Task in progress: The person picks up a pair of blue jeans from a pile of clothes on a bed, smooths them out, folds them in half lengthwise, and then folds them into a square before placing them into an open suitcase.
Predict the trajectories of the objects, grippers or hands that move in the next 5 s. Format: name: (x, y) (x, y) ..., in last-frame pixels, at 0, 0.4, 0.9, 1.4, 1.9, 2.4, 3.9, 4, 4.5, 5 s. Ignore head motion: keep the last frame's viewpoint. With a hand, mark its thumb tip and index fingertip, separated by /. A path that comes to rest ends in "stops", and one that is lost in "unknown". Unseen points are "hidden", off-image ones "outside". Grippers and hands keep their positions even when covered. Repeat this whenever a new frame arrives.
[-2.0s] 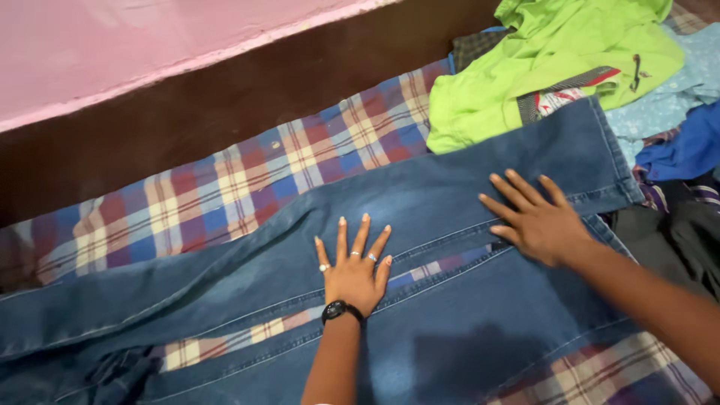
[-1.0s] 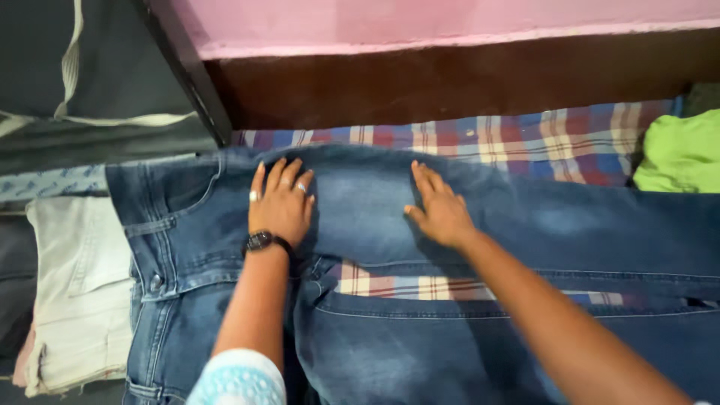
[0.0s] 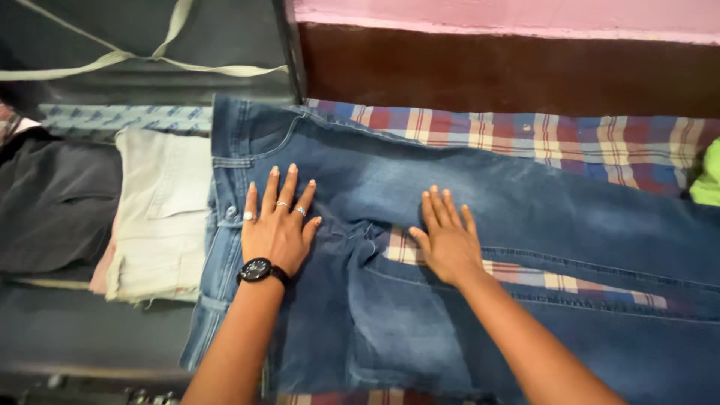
blue jeans: (472, 231) (431, 242) (420, 237) (424, 223) (424, 220) (433, 226) (404, 249) (408, 248) (391, 247) (397, 247)
left hand: (318, 220)/(312, 180) (226, 279)/(245, 239) (189, 285)/(228, 230) (231, 264)/(248, 231) (192, 203)/(162, 211) (241, 230)/(154, 240) (159, 235)/(106, 220) (160, 235)/(110, 223) (186, 247)/(159, 208) (166, 227)/(112, 223)
right hand: (413, 229)/(427, 193) (361, 294)/(366, 247) (437, 335)/(390, 298) (492, 225)/(486, 199) (411, 183)/(435, 136) (400, 270)/(416, 224) (327, 201)/(329, 183) (309, 205)/(311, 182) (267, 184)/(279, 141) (290, 146)/(301, 133)

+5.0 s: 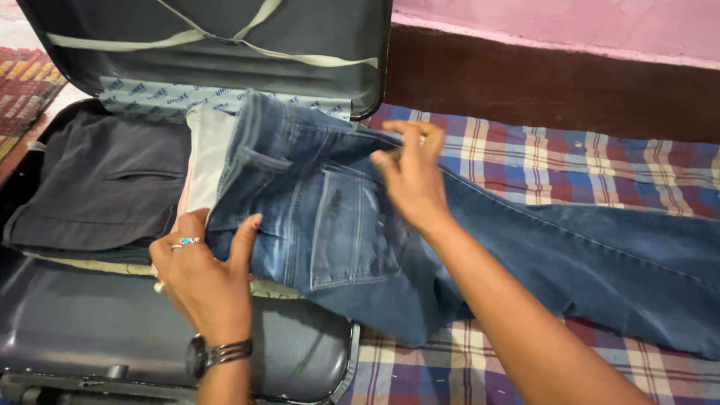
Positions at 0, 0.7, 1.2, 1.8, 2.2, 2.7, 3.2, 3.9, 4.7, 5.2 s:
blue jeans: (506, 261) (517, 258) (510, 256) (551, 270) (509, 264) (523, 265) (535, 263) (589, 271) (603, 270) (582, 282)
left hand: (268, 227)/(213, 220) (271, 231)/(235, 229) (270, 238)/(185, 216) (469, 238)/(455, 200) (504, 219)/(498, 202) (568, 260)/(567, 229) (589, 240)/(568, 234) (673, 237)/(657, 225) (709, 244)/(684, 226) outside
right hand: (383, 151)/(392, 139) (487, 297)/(529, 299) (482, 288)/(537, 268) (620, 272)/(634, 251) (644, 250)/(648, 241) (681, 302)/(658, 263) outside outside outside outside

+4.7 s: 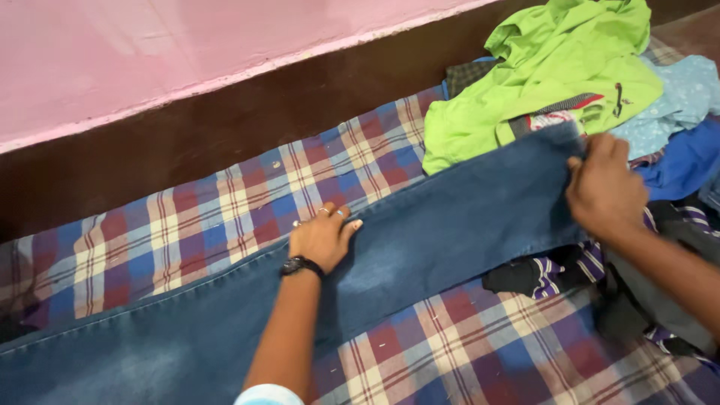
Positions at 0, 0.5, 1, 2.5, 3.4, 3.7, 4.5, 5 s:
blue jeans: (270, 309) (275, 322) (263, 332) (265, 336) (250, 356) stops
left hand: (359, 224)/(345, 212) (383, 240)/(370, 216) (371, 294)/(354, 257) (310, 377)/(328, 347) (255, 375)/(232, 338) (244, 380)/(222, 343) (339, 343)/(315, 299) (339, 347)/(316, 304)
right hand: (565, 163)/(591, 146) (586, 220)/(605, 192) (466, 281)/(458, 239) (511, 305)/(475, 289) (248, 358)/(256, 303) (422, 293)/(432, 254) (422, 288)/(428, 250) (358, 312)/(368, 272)

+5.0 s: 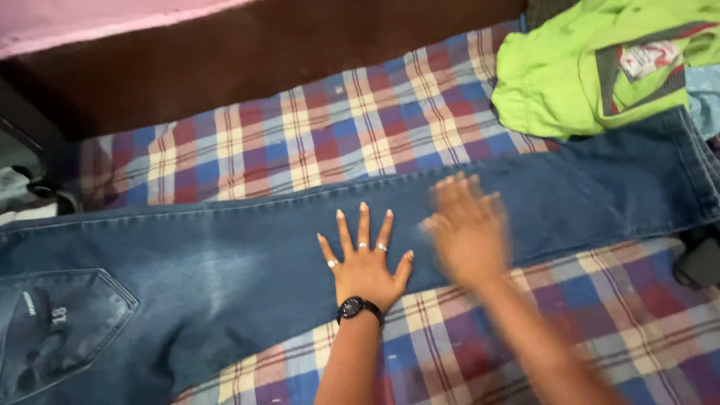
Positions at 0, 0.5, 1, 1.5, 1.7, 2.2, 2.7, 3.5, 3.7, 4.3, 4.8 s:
blue jeans: (321, 259) (321, 259) (321, 259) (321, 259) (321, 259) (321, 259) (327, 256) (252, 270) (242, 271) (210, 288) (320, 283)
left hand: (410, 255)/(388, 214) (227, 290)/(219, 252) (357, 259)/(335, 224) (373, 258)/(353, 224) (378, 256)/(359, 222) (393, 250)/(377, 217) (392, 249)/(377, 217) (305, 247)/(312, 237) (292, 261)/(268, 273) (237, 293)/(234, 284) (319, 272)/(300, 251)
right hand: (427, 228)/(440, 190) (395, 246)/(398, 210) (396, 252)/(398, 214) (457, 222)/(460, 186) (514, 208)/(520, 172) (574, 206)/(650, 208) (579, 198)/(626, 200) (384, 279)/(360, 255) (402, 275)/(383, 248) (475, 263)/(451, 212) (550, 240)/(581, 219)

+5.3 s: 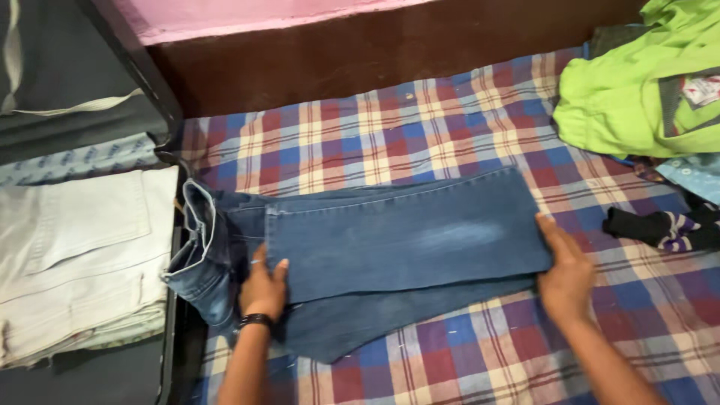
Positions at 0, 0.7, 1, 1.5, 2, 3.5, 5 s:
blue jeans: (366, 259) (413, 259) (406, 258) (412, 264) (403, 261) (403, 261) (411, 265)
left hand: (284, 264)/(261, 245) (324, 250)/(311, 219) (264, 253)/(264, 233) (274, 249)/(264, 220) (340, 254)/(324, 222) (305, 279)/(300, 242) (346, 252)/(322, 221)
right hand: (550, 267)/(540, 218) (616, 274)/(578, 228) (562, 285)/(528, 234) (549, 288)/(514, 234) (505, 218)/(518, 186) (445, 242)/(471, 209) (523, 264)/(605, 293)

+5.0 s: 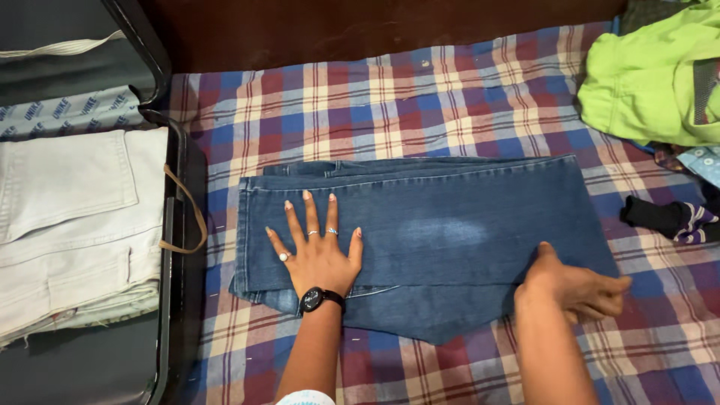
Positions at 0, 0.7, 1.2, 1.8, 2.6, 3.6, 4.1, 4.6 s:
blue jeans: (422, 245) (420, 241) (331, 239) (324, 241) (407, 266) (412, 258) stops
left hand: (357, 230)/(330, 196) (355, 230)/(330, 197) (221, 213)/(269, 207) (252, 239)/(233, 239) (396, 225)/(393, 183) (399, 267)/(383, 224) (399, 267)/(382, 224) (465, 216)/(469, 191)
right hand: (540, 248)/(626, 280) (546, 233)/(570, 224) (280, 308)/(273, 258) (390, 225)/(429, 201) (439, 208)/(463, 162) (424, 245)/(433, 200) (446, 260)/(460, 218) (451, 264)/(466, 218)

